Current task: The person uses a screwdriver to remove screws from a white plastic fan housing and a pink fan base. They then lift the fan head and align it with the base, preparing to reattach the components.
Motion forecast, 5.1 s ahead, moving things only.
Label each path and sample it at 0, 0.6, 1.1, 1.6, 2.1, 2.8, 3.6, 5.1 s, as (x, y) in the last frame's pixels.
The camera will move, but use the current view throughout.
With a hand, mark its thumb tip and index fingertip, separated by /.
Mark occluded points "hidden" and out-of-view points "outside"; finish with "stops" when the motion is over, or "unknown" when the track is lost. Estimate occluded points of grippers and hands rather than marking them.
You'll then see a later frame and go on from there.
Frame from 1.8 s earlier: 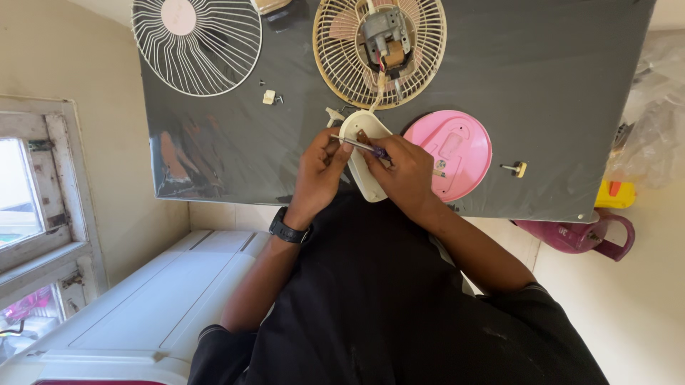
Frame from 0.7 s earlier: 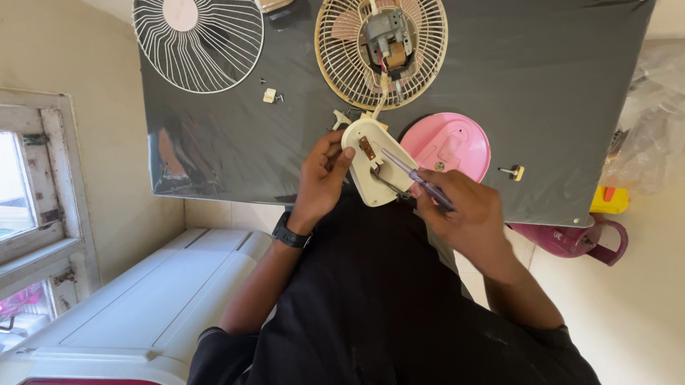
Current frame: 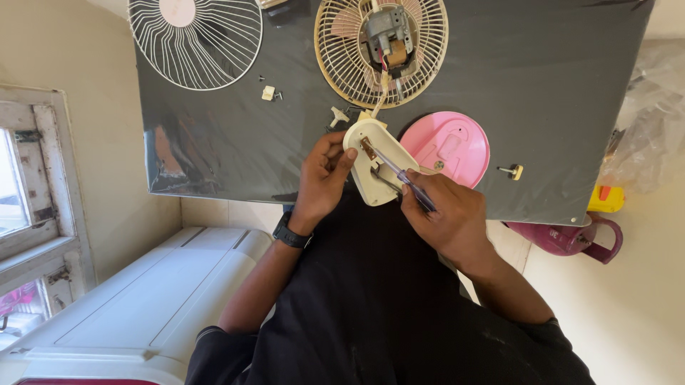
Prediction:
left hand: (354, 150)/(354, 134) (354, 152)/(354, 137) (358, 153)/(357, 137) (354, 151)/(354, 136) (354, 149)/(354, 135) (358, 153)/(358, 137) (359, 155)/(360, 139) (362, 160)/(359, 148)

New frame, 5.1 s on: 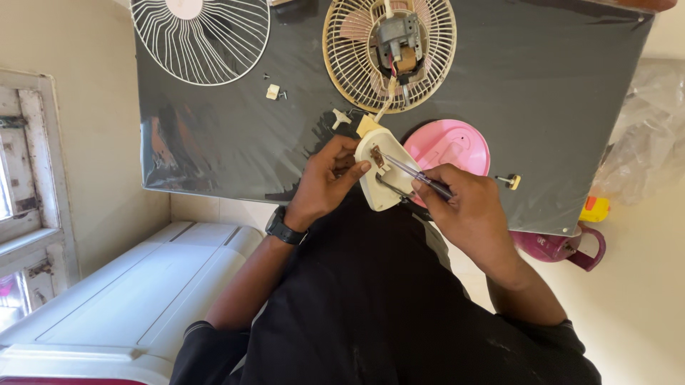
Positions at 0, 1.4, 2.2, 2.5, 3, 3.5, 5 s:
purple-handled screwdriver: (420, 176) (392, 161) (470, 179) (494, 176) (495, 167) (634, 219) (449, 143)
white plastic fan stand housing: (385, 169) (377, 166) (333, 187) (340, 194) (349, 195) (344, 176) (339, 166)
round pink fan base: (444, 161) (444, 161) (444, 161) (443, 169) (443, 166) (667, 189) (388, 180)
left hand: (367, 163)/(365, 150) (363, 156)/(358, 138) (295, 181)/(298, 166) (303, 188)/(310, 176) (315, 182)/(322, 178) (306, 156)/(312, 146) (344, 141)/(371, 133)
right hand: (417, 183)/(424, 178) (379, 167)/(387, 156) (459, 172)/(457, 169) (476, 180)/(490, 176) (481, 170)/(483, 181) (629, 215)/(615, 205) (433, 146)/(436, 142)

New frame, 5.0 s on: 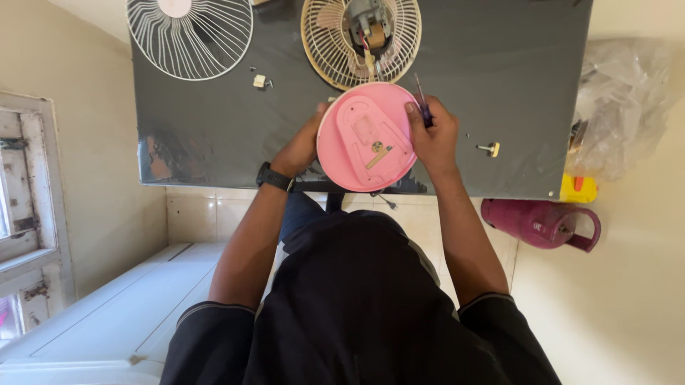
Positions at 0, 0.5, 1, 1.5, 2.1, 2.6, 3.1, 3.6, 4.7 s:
purple-handled screwdriver: (423, 101) (430, 119) (418, 152) (408, 170) (418, 153) (409, 158) (290, 48) (238, 56) outside
white plastic fan stand housing: (323, 134) (343, 120) (364, 104) hidden hidden hidden (305, 114) (312, 119) hidden
round pink fan base: (368, 137) (367, 128) (364, 151) (368, 137) (367, 135) (362, 131) (346, 127) (346, 119) (345, 111)
left hand: (325, 107)/(351, 101) (343, 120)/(342, 109) (343, 142)/(339, 137) (341, 140)/(337, 126) (352, 150)/(351, 141) (345, 132)/(337, 118) (333, 130)/(326, 107) (335, 124)/(328, 111) (329, 116)/(328, 100)
right hand: (408, 104)/(411, 102) (401, 134)/(413, 120) (388, 162)/(392, 156) (385, 163)/(386, 159) (394, 153)/(396, 148) (392, 150)/(396, 145) (298, 57)/(294, 45) (254, 73)/(256, 59) (274, 14)/(269, 2)

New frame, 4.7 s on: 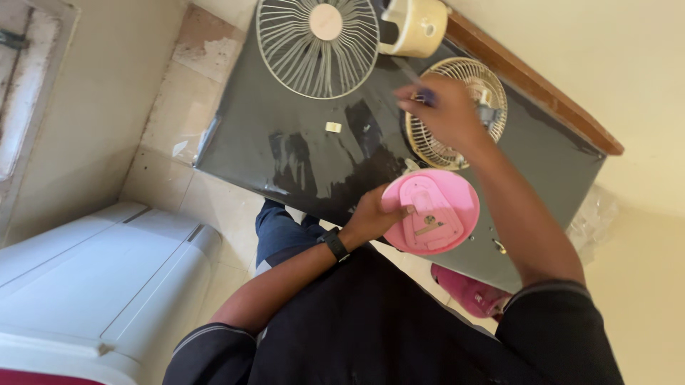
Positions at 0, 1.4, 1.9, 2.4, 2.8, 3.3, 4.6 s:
purple-handled screwdriver: (418, 86) (464, 193) (440, 207) (434, 202) (430, 195) (430, 208) (477, 247)
round pink fan base: (430, 211) (441, 220) (441, 219) (442, 220) (442, 220) (444, 222) (434, 219)
small screw with washer: hidden (437, 190) hidden hidden hidden hidden (420, 189)
left hand: (413, 208)/(410, 188) (432, 217)/(428, 190) (430, 216)/(427, 192) (431, 217)/(427, 190) (429, 216)/(427, 189) (430, 218)/(427, 188) (420, 214)/(418, 178)
right hand: (405, 108)/(406, 96) (444, 195)/(449, 188) (438, 205)/(442, 192) (435, 205)/(440, 194) (436, 201)/(442, 193) (430, 217)/(441, 200) (467, 256)/(480, 243)

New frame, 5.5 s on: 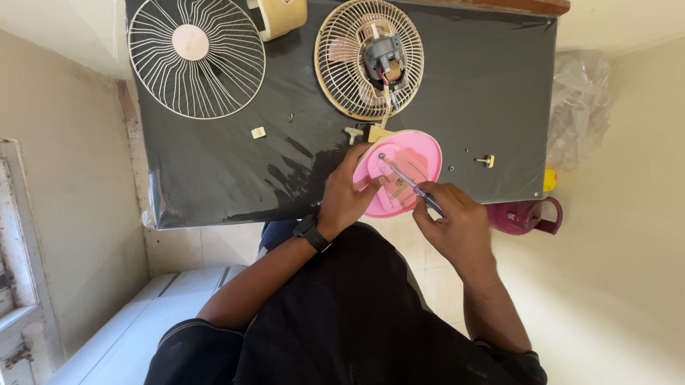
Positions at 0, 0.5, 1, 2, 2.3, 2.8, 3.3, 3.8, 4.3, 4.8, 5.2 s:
purple-handled screwdriver: (415, 187) (415, 186) (415, 186) (411, 179) (414, 180) (415, 173) (419, 179) (418, 180) (418, 179) (414, 180) (409, 174)
right hand: (420, 197)/(423, 185) (416, 195)/(421, 183) (417, 197)/(422, 183) (413, 192)/(424, 183) (422, 194)/(425, 182) (418, 181)/(432, 181) (420, 187)/(430, 183) (417, 188)/(428, 183) (419, 185)/(428, 183) (421, 193)/(426, 182) (416, 181)/(433, 187)

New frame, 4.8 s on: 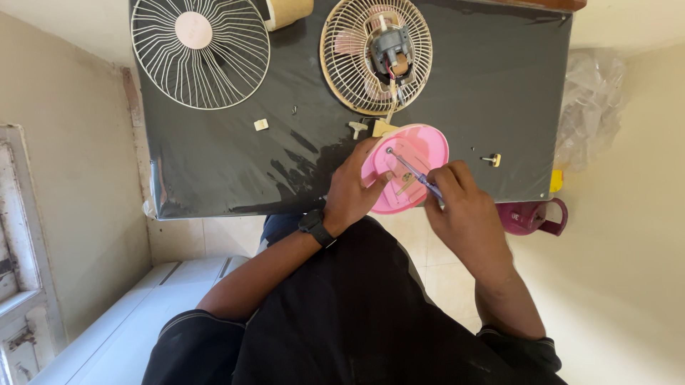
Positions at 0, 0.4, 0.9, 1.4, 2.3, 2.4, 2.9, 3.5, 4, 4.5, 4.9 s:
purple-handled screwdriver: (421, 178) (416, 171) (419, 170) (419, 170) (411, 172) (412, 177) (416, 173) (430, 174) (315, 84) (302, 85) (373, 62)
round pink fan base: (405, 168) (404, 167) (404, 167) (404, 167) (403, 166) (403, 167) (405, 167) (403, 169) (398, 173) (393, 169) (389, 161)
small screw with washer: (389, 151) (387, 149) (386, 149) (386, 150) (382, 149) (383, 151) (384, 153) (384, 156) (377, 164) (369, 160) (364, 149)
small dark screw: (294, 110) (294, 110) (294, 110) (294, 110) (294, 110) (294, 110) (294, 110) (294, 110) (298, 101) (302, 93) hidden
left hand: (390, 172)/(376, 138) (388, 171)/(375, 137) (389, 171)/(375, 137) (388, 171)/(373, 138) (387, 172)/(372, 141) (388, 172)/(371, 142) (389, 174)/(373, 142) (386, 176)/(370, 145) (380, 181)/(369, 161) (376, 179)/(361, 158) (371, 168)/(362, 149)
right hand: (427, 191)/(432, 179) (422, 179)/(439, 185) (420, 178)/(436, 180) (419, 180)/(433, 179) (414, 181)/(428, 188) (411, 184)/(427, 186) (418, 184)/(428, 180) (432, 174)/(444, 171) (330, 92)/(324, 85) (313, 95)/(305, 86) (364, 76)/(370, 63)

